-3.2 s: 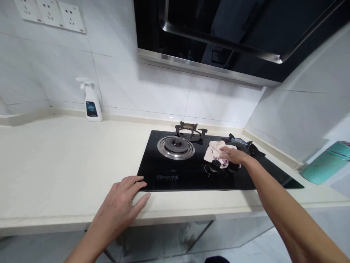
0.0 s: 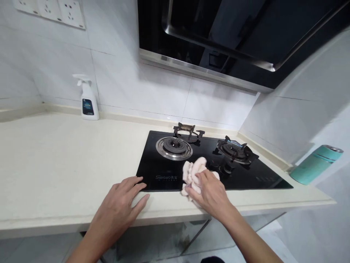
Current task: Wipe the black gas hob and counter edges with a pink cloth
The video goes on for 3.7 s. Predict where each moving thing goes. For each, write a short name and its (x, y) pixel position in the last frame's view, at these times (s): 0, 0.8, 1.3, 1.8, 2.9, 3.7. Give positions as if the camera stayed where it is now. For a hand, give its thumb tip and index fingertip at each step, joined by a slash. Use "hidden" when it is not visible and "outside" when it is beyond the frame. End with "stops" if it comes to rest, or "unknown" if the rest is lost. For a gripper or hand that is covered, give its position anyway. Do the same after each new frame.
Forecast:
pale pink cloth: (196, 176) (194, 152) (184, 168) (150, 172) (173, 177) (163, 141)
left hand: (146, 195)/(146, 185) (143, 195)/(146, 187) (144, 196)/(147, 187) (140, 192)/(138, 175) (184, 192)/(183, 177) (166, 139)/(163, 136)
right hand: (188, 185)/(196, 180) (191, 141)/(194, 147) (169, 164)/(174, 159) (135, 160)/(136, 156) (228, 183)/(228, 178) (230, 181)/(227, 178)

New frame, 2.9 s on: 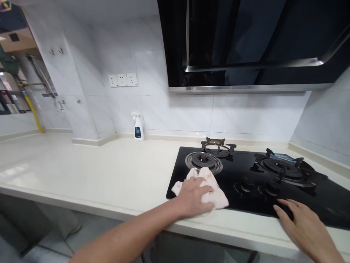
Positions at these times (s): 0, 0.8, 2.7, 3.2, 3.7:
pale pink cloth: (202, 189) (192, 155) (206, 154) (210, 156) (193, 168)
left hand: (214, 206)/(213, 190) (195, 153)/(192, 150) (211, 152)/(208, 149) (224, 164)/(223, 161) (199, 171)/(199, 166)

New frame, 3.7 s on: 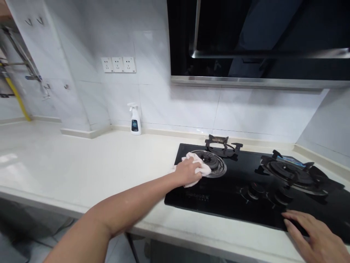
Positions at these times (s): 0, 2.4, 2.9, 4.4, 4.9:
pale pink cloth: (194, 169) (158, 198) (177, 197) (225, 163) (217, 179)
left hand: (201, 173)/(201, 166) (165, 204)/(167, 194) (180, 198)/(182, 187) (182, 180)/(180, 180) (182, 180)/(181, 178)
right hand: (286, 224)/(283, 217) (286, 223)/(282, 219) (287, 221)/(280, 216) (224, 154)/(228, 156) (207, 174)/(211, 174)

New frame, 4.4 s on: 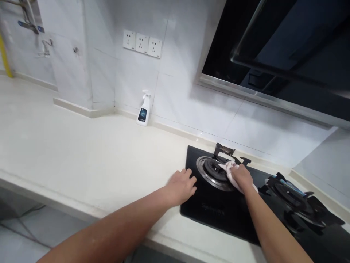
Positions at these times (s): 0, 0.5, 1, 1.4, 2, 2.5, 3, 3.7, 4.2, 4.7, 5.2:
pale pink cloth: (234, 175) (229, 193) (197, 166) (225, 195) (227, 178) (216, 170) (204, 161) (206, 160) (215, 159) (235, 178) (209, 197)
left hand: (195, 186)/(192, 186) (195, 186)/(193, 184) (194, 187)/(192, 182) (192, 187)/(195, 184) (192, 187)/(194, 185) (191, 187)/(193, 186) (189, 185)/(194, 181) (189, 185)/(194, 181) (190, 185)/(194, 181) (192, 185)/(194, 181) (191, 178)/(193, 178)
right hand: (235, 166)/(237, 169) (220, 185)/(222, 185) (192, 156)/(196, 157) (220, 186)/(218, 183) (223, 170)/(229, 169) unknown

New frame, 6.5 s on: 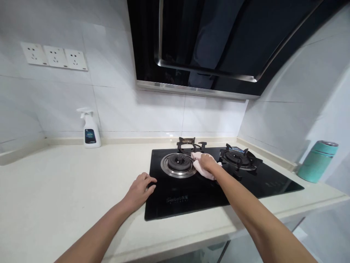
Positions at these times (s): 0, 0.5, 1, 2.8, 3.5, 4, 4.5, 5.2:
pale pink cloth: (203, 165) hidden hidden (241, 172) (234, 172) (241, 173) (281, 184) (216, 202)

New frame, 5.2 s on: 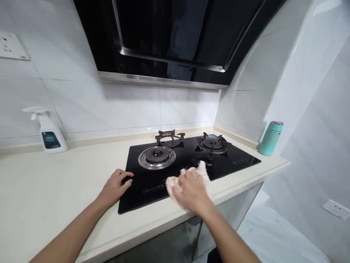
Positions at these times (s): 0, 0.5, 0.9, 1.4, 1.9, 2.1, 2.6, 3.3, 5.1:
pale pink cloth: (189, 186) (160, 200) (170, 192) (189, 149) (185, 155) (182, 158) (183, 185) (184, 189) (124, 221)
left hand: (131, 180)/(133, 177) (146, 181)/(144, 166) (172, 192)/(176, 182) (190, 146)/(192, 139) (190, 158)/(190, 152) (186, 161)/(185, 155) (191, 191)/(188, 181) (200, 195)/(188, 180) (136, 216)/(131, 202)
right hand: (173, 187)/(179, 185) (172, 181)/(170, 182) (219, 169)/(217, 172) (219, 170)/(218, 174) (222, 170)/(219, 173) (221, 169)/(219, 170) (219, 171)/(219, 169) (219, 171)/(219, 169) unknown

